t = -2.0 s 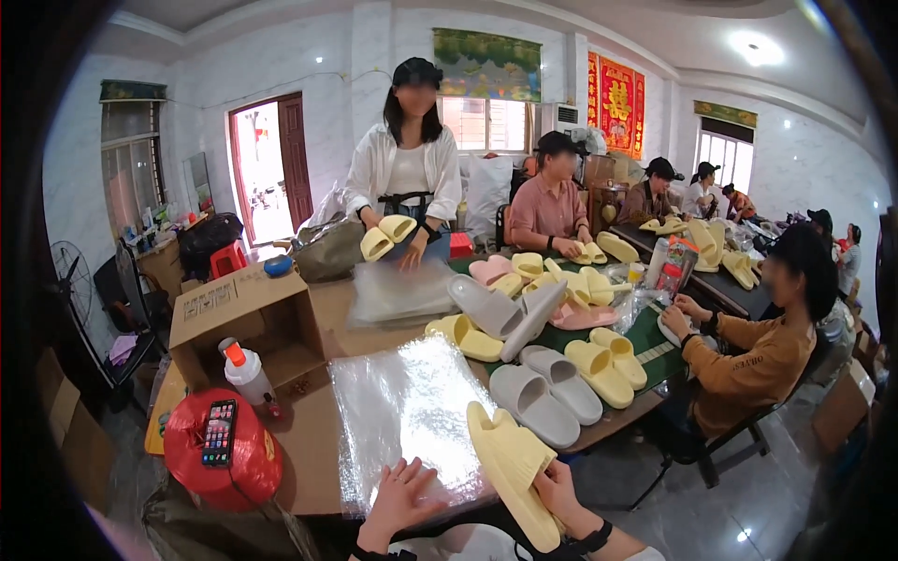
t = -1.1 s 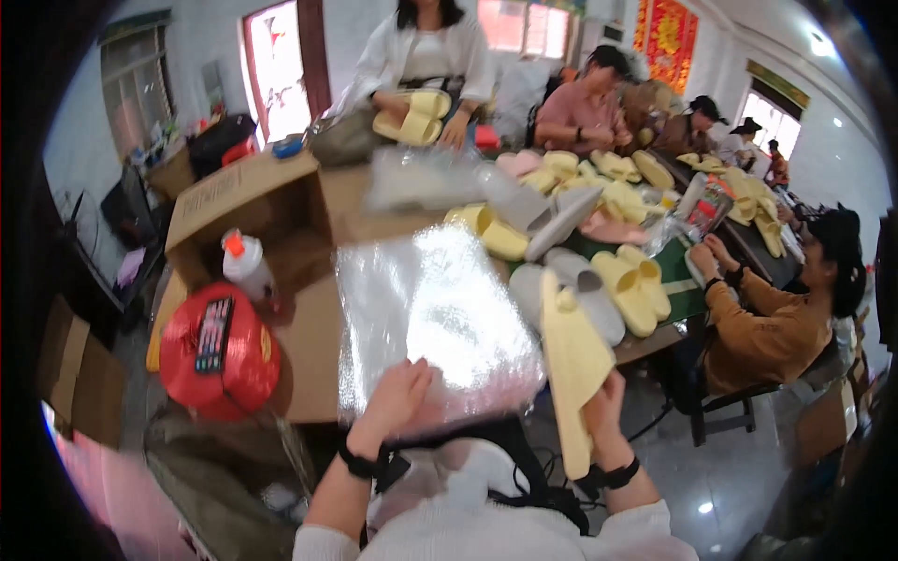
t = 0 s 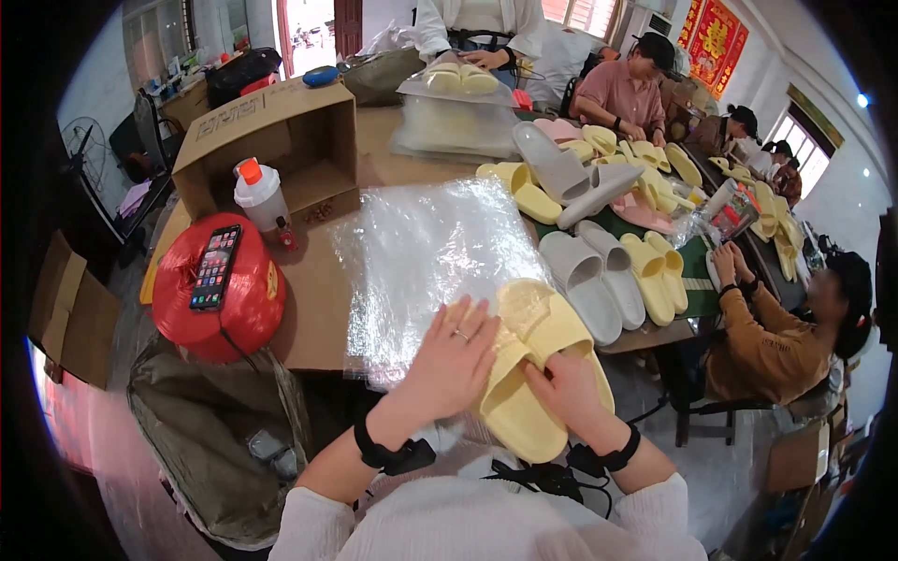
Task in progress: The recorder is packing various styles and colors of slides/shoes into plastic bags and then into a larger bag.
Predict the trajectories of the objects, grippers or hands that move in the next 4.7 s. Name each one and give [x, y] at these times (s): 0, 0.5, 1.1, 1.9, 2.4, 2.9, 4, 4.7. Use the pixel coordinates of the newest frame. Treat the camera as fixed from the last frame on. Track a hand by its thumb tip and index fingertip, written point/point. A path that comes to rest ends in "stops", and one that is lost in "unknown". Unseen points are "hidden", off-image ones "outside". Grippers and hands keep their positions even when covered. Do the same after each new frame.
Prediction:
pair of yellow slides: [536, 367] [478, 320] [515, 371] [465, 280] [445, 268] [445, 268] [468, 276] [452, 265]
clear plastic bag: [438, 278] [447, 268] [430, 266] [456, 275] [448, 282] [454, 288] [465, 289] [454, 283]
left hand: [486, 353]/[493, 317] [499, 362]/[523, 326] [430, 287]/[435, 255] [504, 369]/[527, 337] [400, 358]/[393, 325] [401, 363]/[383, 374] [394, 356]/[407, 354] [398, 358]/[396, 352]
right hand: [525, 369]/[546, 379] [495, 333]/[488, 319] [512, 382]/[530, 389] [463, 279]/[476, 289] [467, 364]/[463, 332] [542, 319]/[548, 335] [583, 279]/[577, 283] [556, 308]/[552, 308]

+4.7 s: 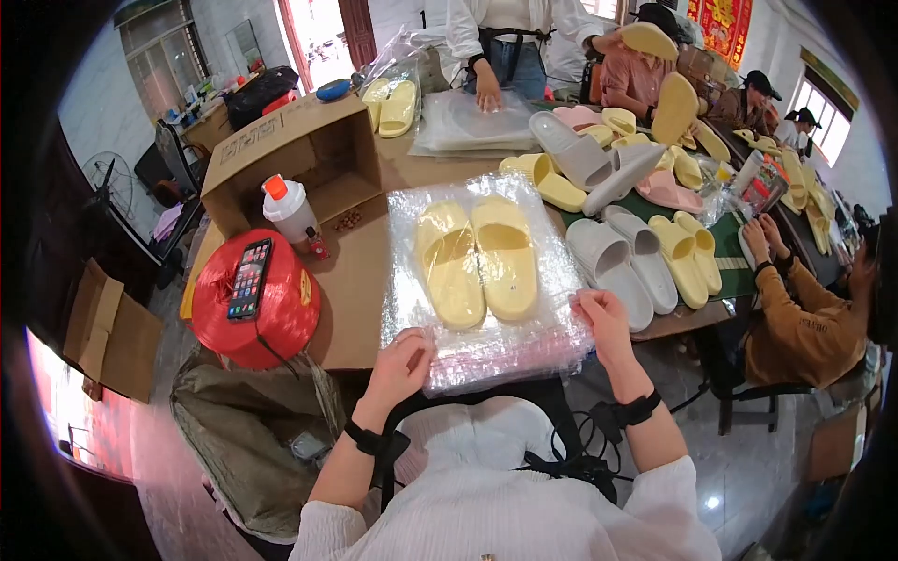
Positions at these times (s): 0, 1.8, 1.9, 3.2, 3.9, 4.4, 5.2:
pair of yellow slides: [477, 261] [172, 397] [183, 401] hidden hidden hidden hidden
clear plastic bag: [481, 278] [175, 409] [186, 411] hidden hidden hidden hidden
pair of light gray slides: [622, 264] [622, 264] [622, 264] [623, 259] [621, 260] [597, 254] [497, 282]
left hand: [429, 355]/[427, 349] [221, 429]/[208, 430] [228, 432]/[216, 434] [477, 329]/[470, 296] [479, 330]/[470, 299] [478, 330]/[468, 299] [471, 333]/[463, 306]
right hand: [584, 296]/[580, 296] [538, 300]/[544, 275] [537, 300]/[544, 277] [616, 268]/[633, 255] [623, 256]/[629, 261] [614, 260]/[617, 262] [491, 285]/[502, 276]

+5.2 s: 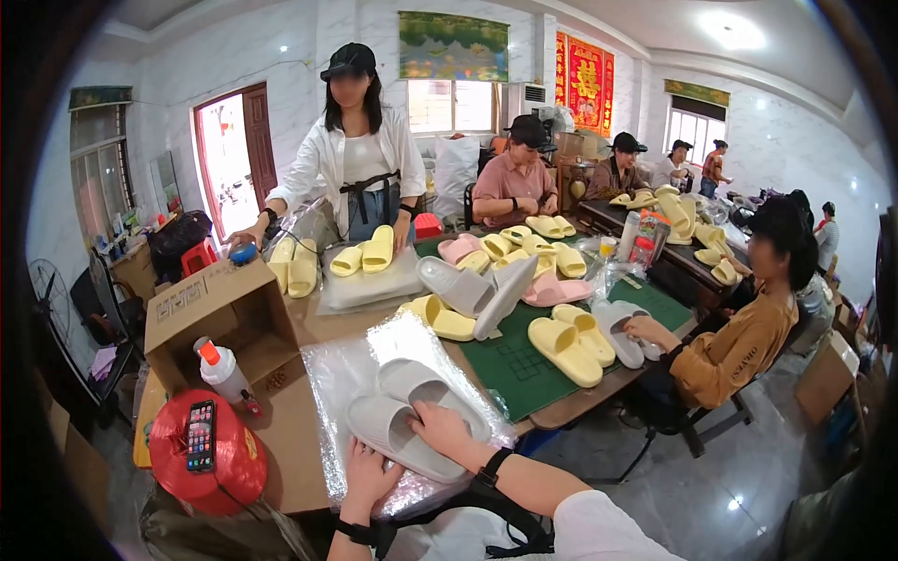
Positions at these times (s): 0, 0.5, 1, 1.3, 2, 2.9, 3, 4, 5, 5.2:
right hand: [410, 420]/[418, 411] [409, 420]/[418, 412] [410, 421]/[418, 412] [410, 422]/[417, 412] [420, 419]/[429, 408] [423, 414]/[431, 402] stops

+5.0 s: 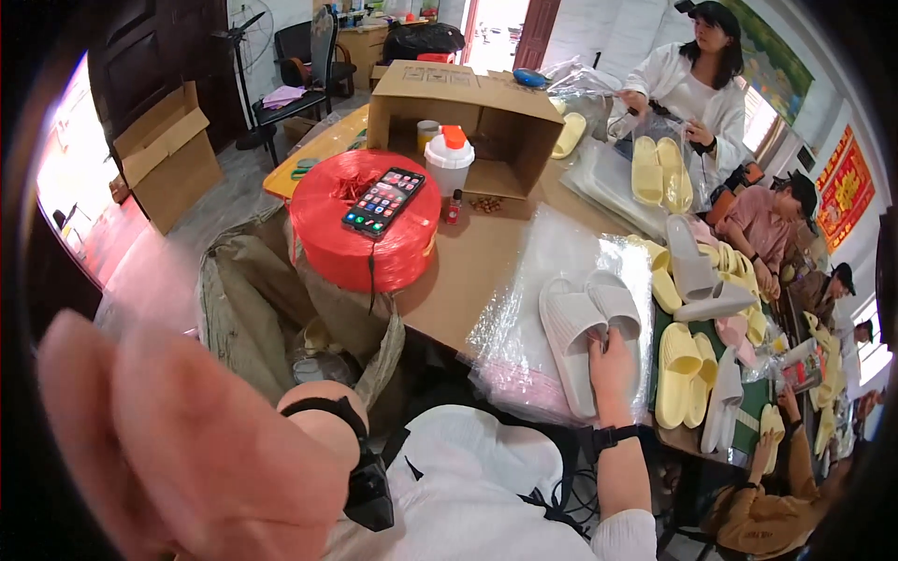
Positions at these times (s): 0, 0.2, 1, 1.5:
left hand: [177, 445]/[185, 477] [182, 466]/[186, 488] [535, 366]/[551, 345] [550, 379]/[571, 341]

